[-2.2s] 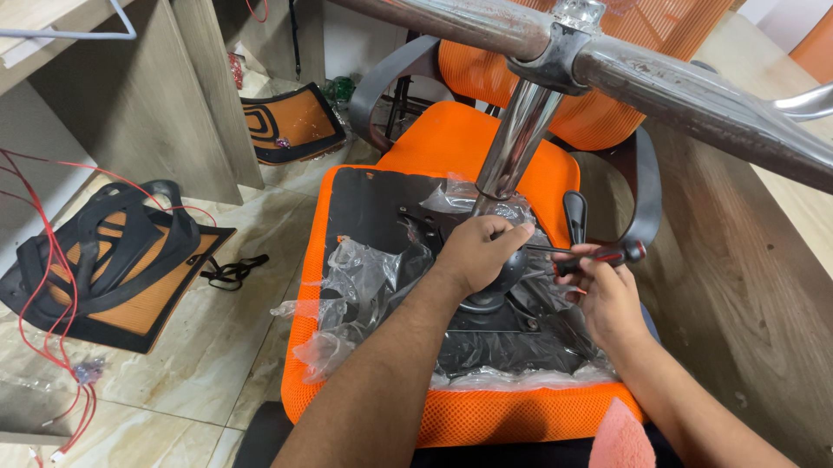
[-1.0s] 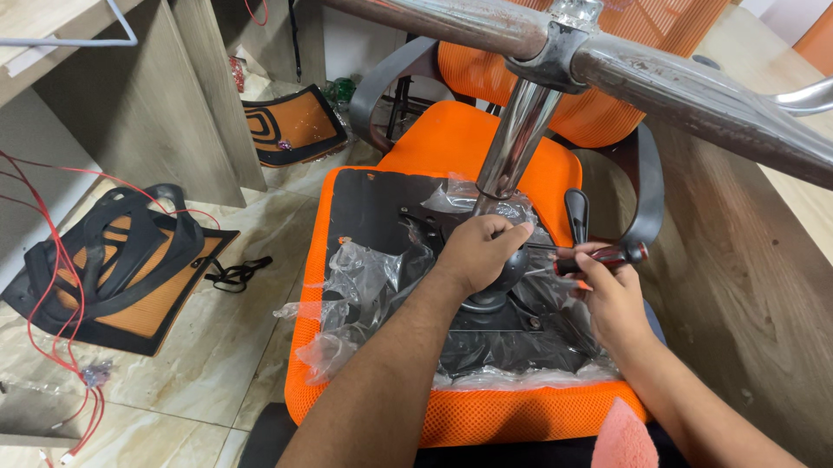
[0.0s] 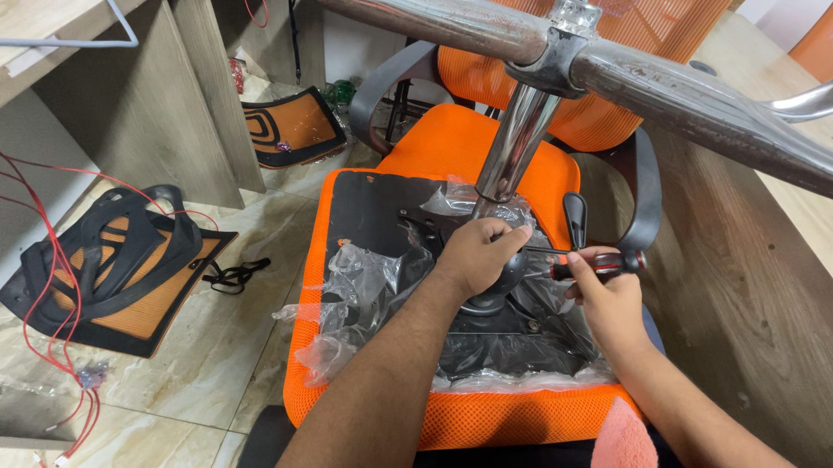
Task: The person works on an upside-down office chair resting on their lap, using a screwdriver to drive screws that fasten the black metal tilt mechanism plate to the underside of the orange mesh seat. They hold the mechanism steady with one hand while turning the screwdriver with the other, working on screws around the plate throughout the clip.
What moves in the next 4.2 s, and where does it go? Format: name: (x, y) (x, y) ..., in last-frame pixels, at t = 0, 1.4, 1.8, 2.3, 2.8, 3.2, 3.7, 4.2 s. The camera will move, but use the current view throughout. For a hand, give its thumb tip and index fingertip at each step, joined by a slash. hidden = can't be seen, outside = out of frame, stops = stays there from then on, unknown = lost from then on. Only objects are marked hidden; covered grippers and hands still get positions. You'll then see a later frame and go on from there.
red and black screwdriver: (591, 266) (585, 262) (588, 269) (585, 262) (571, 270) (560, 282) stops
right hand: (574, 259)/(574, 257) (589, 255)/(582, 255) (584, 256)/(582, 264) (587, 259)/(606, 239) (589, 269)/(606, 248) (568, 295)/(572, 274) (564, 302)/(568, 281) (579, 303)/(581, 282)

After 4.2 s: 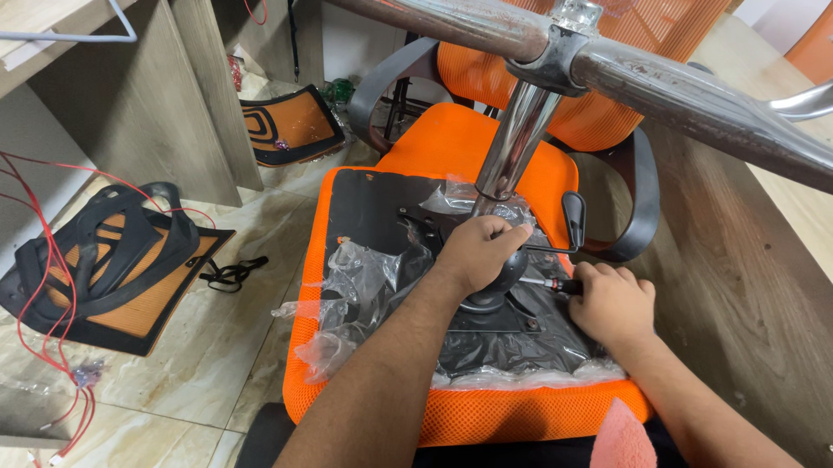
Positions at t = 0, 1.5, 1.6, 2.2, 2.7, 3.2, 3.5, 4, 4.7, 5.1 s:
red and black screwdriver: (562, 286) (562, 287) (562, 288) (567, 293) (577, 277) (580, 263) (578, 267) (612, 259) (578, 238) (582, 239)
left hand: (527, 229)/(506, 254) (529, 229)/(507, 255) (529, 230)/(507, 255) (532, 236)/(517, 246) (532, 236)/(531, 247) (542, 247)/(547, 243) (535, 227)/(532, 257) (531, 218)/(529, 254) (516, 211)/(503, 251) (513, 212)/(494, 257)
right hand: (579, 302)/(581, 281) (569, 304)/(567, 282) (571, 302)/(570, 279) (568, 313)/(559, 288) (602, 292)/(586, 271) (607, 255)/(617, 242) (598, 260)/(596, 263) (634, 243)/(645, 243) (580, 229)/(579, 219) (566, 240)/(578, 225)

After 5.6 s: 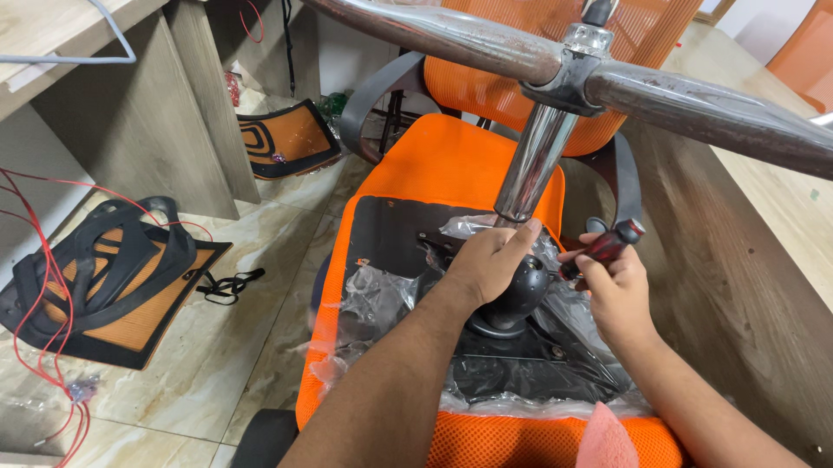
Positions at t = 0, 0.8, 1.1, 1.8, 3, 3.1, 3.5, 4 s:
right hand: (584, 258)/(586, 242) (584, 253)/(589, 255) (582, 258)/(583, 250) (580, 253)/(582, 253) (582, 257)/(583, 255) (584, 262)/(582, 252) (579, 254)/(578, 257) (575, 259)/(575, 263)

